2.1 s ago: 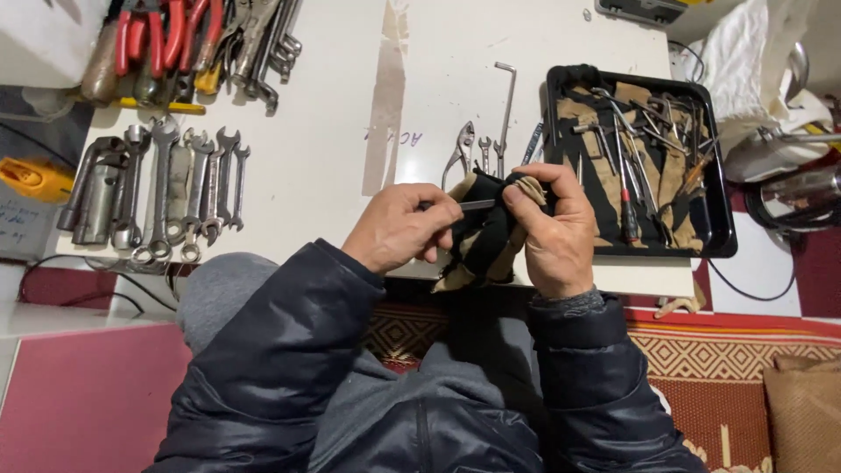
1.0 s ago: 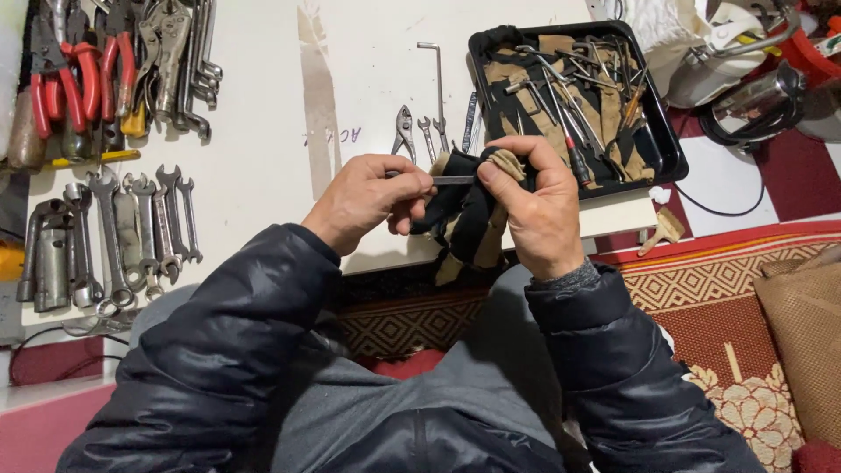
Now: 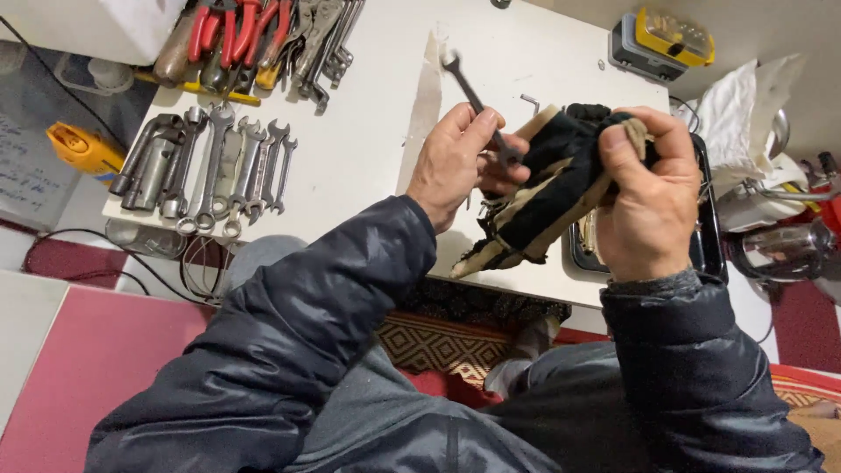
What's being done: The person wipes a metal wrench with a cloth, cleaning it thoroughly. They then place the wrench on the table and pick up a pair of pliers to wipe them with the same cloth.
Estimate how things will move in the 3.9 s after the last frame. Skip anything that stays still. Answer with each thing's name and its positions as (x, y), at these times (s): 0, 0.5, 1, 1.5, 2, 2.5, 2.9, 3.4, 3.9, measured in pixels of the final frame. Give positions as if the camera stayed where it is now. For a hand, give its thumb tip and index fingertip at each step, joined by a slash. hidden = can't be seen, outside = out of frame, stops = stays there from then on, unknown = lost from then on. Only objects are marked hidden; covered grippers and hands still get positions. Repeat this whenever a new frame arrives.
small dark open-end wrench: (480, 108) (537, 111) (512, 150) (500, 146) (520, 153) (521, 135) (523, 143) (529, 141) (540, 148)
black and tan striped cloth: (552, 181) (519, 162) (519, 162) (521, 153) (526, 155) (531, 147) (530, 152) (532, 137) (544, 154)
left hand: (489, 115)/(498, 130) (508, 160)/(518, 172) (499, 164)/(511, 175) (489, 152)/(494, 165) (512, 159)/(507, 177) (506, 145)/(512, 168) (510, 150)/(520, 173) (510, 152)/(527, 158) (514, 159)/(528, 168)
right hand: (612, 138)/(626, 120) (519, 131)/(533, 103) (536, 112)/(549, 95) (528, 132)/(536, 111) (545, 114)/(550, 102) (560, 113)/(565, 102) (540, 127)/(551, 110) (547, 122)/(558, 105) (581, 111)/(586, 101)

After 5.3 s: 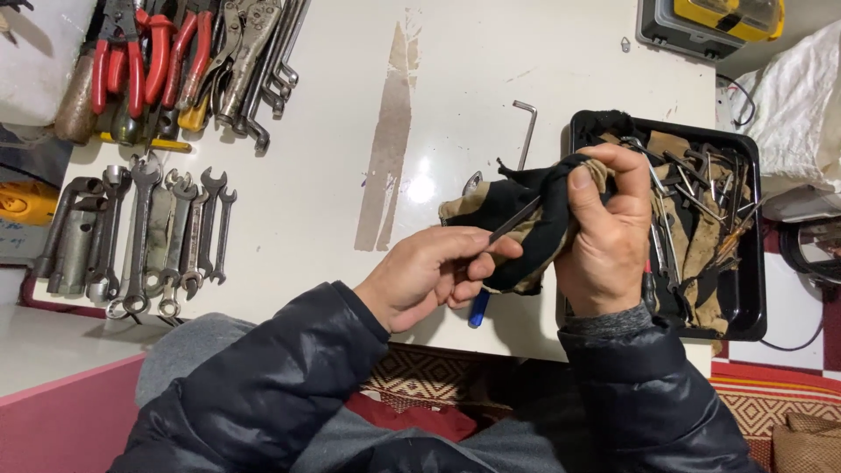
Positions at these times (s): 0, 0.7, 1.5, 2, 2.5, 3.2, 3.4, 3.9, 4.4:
small dark open-end wrench: (513, 221) (502, 225) (496, 219) (504, 210) (495, 227) (211, 197) (171, 207) (173, 217) (183, 211)
black and tan striped cloth: (519, 223) (510, 227) (496, 228) (525, 211) (528, 231) (531, 217) stops
small dark open-end wrench: (222, 235) (222, 235) (222, 235) (222, 235) (222, 235) (222, 235) (222, 235) (222, 235) (199, 209)
left hand: (479, 234)/(512, 245) (492, 250)/(497, 235) (482, 241)/(490, 237) (482, 242)/(490, 236) (486, 257)/(496, 246) (232, 201)/(237, 206) (182, 210)/(174, 208) (198, 227)/(191, 225) (193, 218)/(184, 219)
right hand: (576, 167)/(590, 153) (539, 177)/(549, 161) (500, 200)/(509, 186) (572, 166)/(586, 149) (562, 169)/(574, 152) (602, 152)/(588, 130) (592, 154)/(587, 133) (578, 153)/(581, 131) (581, 154)/(582, 134)

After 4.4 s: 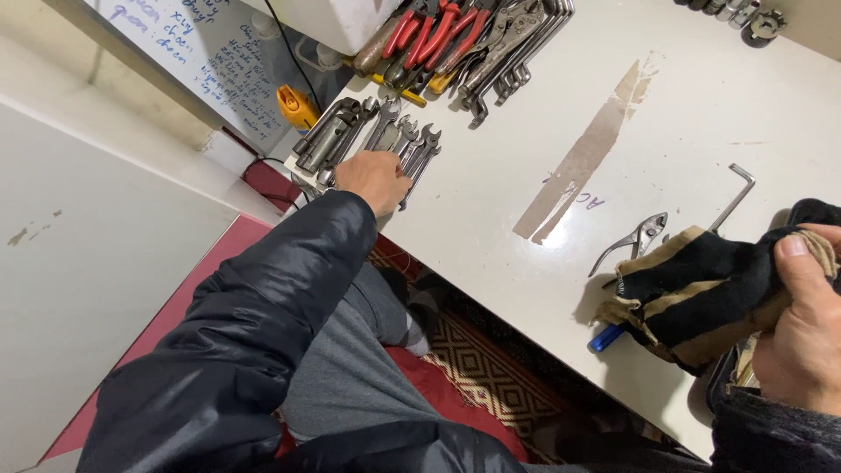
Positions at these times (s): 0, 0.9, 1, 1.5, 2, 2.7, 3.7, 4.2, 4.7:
small dark open-end wrench: (417, 168) (426, 169) (427, 172) (432, 184) (447, 207) stops
black and tan striped cloth: (696, 296) (696, 298) (695, 298) (695, 295) (595, 290) (633, 339) (608, 317) (599, 295) (604, 301)
small dark open-end wrench: (420, 173) (427, 173) (432, 176) (447, 211) stops
left hand: (402, 183)/(394, 182) (408, 192)/(406, 188) (415, 199)/(414, 194) (418, 199)/(415, 192) (471, 214)/(454, 199) (638, 295)/(626, 293) (592, 323)/(617, 321) (570, 304)/(596, 296) (575, 309)/(594, 305)
right hand: (792, 249)/(800, 232) (786, 248)/(794, 233) (789, 248)/(795, 231) (791, 249)/(813, 235) (588, 285)/(598, 257) outside outside outside (673, 335)/(692, 343)

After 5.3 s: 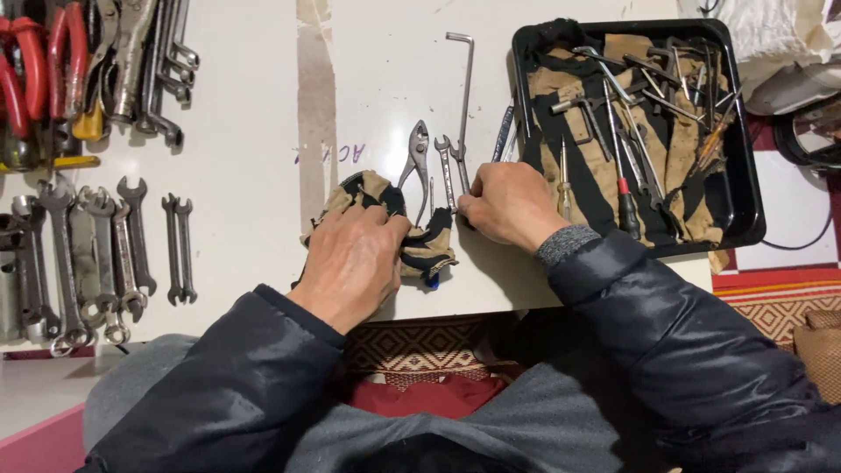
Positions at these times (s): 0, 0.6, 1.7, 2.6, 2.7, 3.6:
black and tan striped cloth: (381, 230) (351, 221) (378, 250) (439, 127) (403, 106) (434, 140)
medium gray open-end wrench: (464, 179) (441, 172) (353, 139) (364, 129) (367, 132) (395, 160)
left hand: (390, 247)/(393, 240) (418, 220)/(421, 212) (352, 147)/(366, 144) (363, 174)/(372, 136) (374, 188)/(391, 150) (391, 191)/(401, 163)
right hand: (463, 203)/(479, 200) (454, 191)/(457, 203) (363, 290)/(387, 239) (452, 137)/(434, 96) (413, 171)/(400, 86) (424, 154)/(417, 105)

